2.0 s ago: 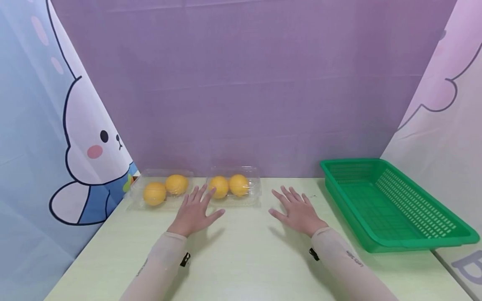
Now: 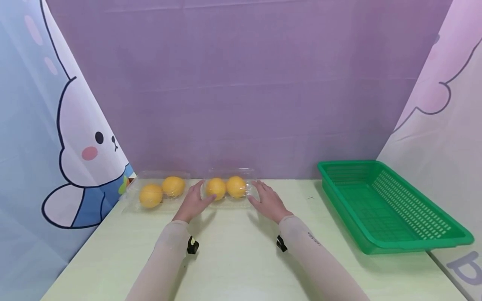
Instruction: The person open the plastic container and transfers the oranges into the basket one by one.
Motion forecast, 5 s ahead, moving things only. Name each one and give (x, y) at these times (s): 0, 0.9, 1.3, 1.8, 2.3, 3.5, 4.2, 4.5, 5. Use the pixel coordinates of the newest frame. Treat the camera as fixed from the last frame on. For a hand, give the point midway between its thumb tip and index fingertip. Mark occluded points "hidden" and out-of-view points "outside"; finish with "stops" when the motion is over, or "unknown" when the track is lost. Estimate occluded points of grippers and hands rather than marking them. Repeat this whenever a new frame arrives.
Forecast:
clear plastic clamshell container with two oranges: (230, 187) (229, 188) (229, 188) (232, 190) (234, 194) (241, 199) (246, 202) (248, 205) (250, 206)
left hand: (208, 188) (207, 189) (207, 189) (209, 193) (210, 196) (215, 204) (220, 208) (222, 209) (225, 212)

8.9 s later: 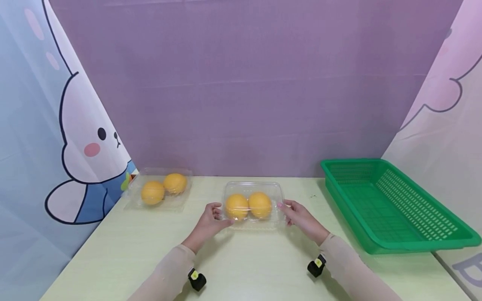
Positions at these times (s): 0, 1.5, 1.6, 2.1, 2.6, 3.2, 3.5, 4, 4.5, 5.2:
right hand: (279, 203) (279, 203) (279, 203) (279, 203) (281, 202) (281, 202) (280, 207) (281, 212) stops

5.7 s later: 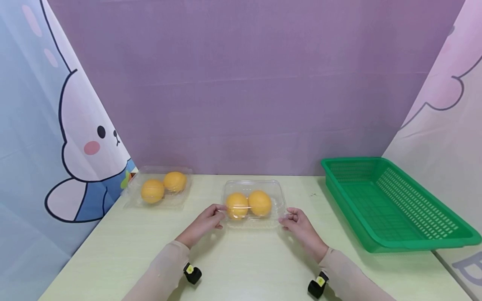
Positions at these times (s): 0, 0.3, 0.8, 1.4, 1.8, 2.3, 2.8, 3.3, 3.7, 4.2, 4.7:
left hand: (225, 211) (225, 212) (225, 211) (225, 211) (225, 211) (225, 212) (225, 211) (221, 206) (218, 201) (217, 196) (220, 191)

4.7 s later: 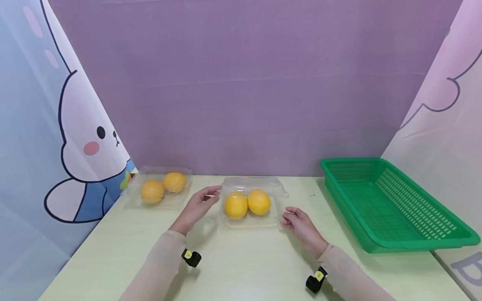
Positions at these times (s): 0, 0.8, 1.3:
left hand: (219, 192) (219, 184) (219, 177)

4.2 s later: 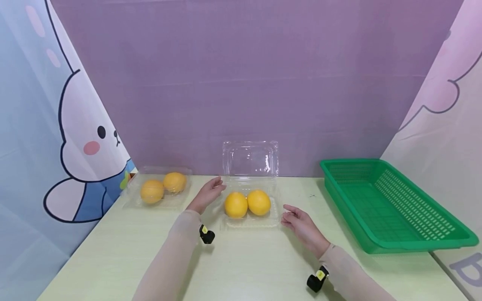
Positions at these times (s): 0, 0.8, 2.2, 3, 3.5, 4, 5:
clear plastic clamshell container with two oranges: (251, 192) (251, 193) (252, 199) (251, 204) stops
left hand: (222, 181) (222, 194) (223, 200) (221, 205) stops
right hand: (284, 212) (284, 211) (285, 218) (285, 224) (285, 223) (286, 223) (286, 208)

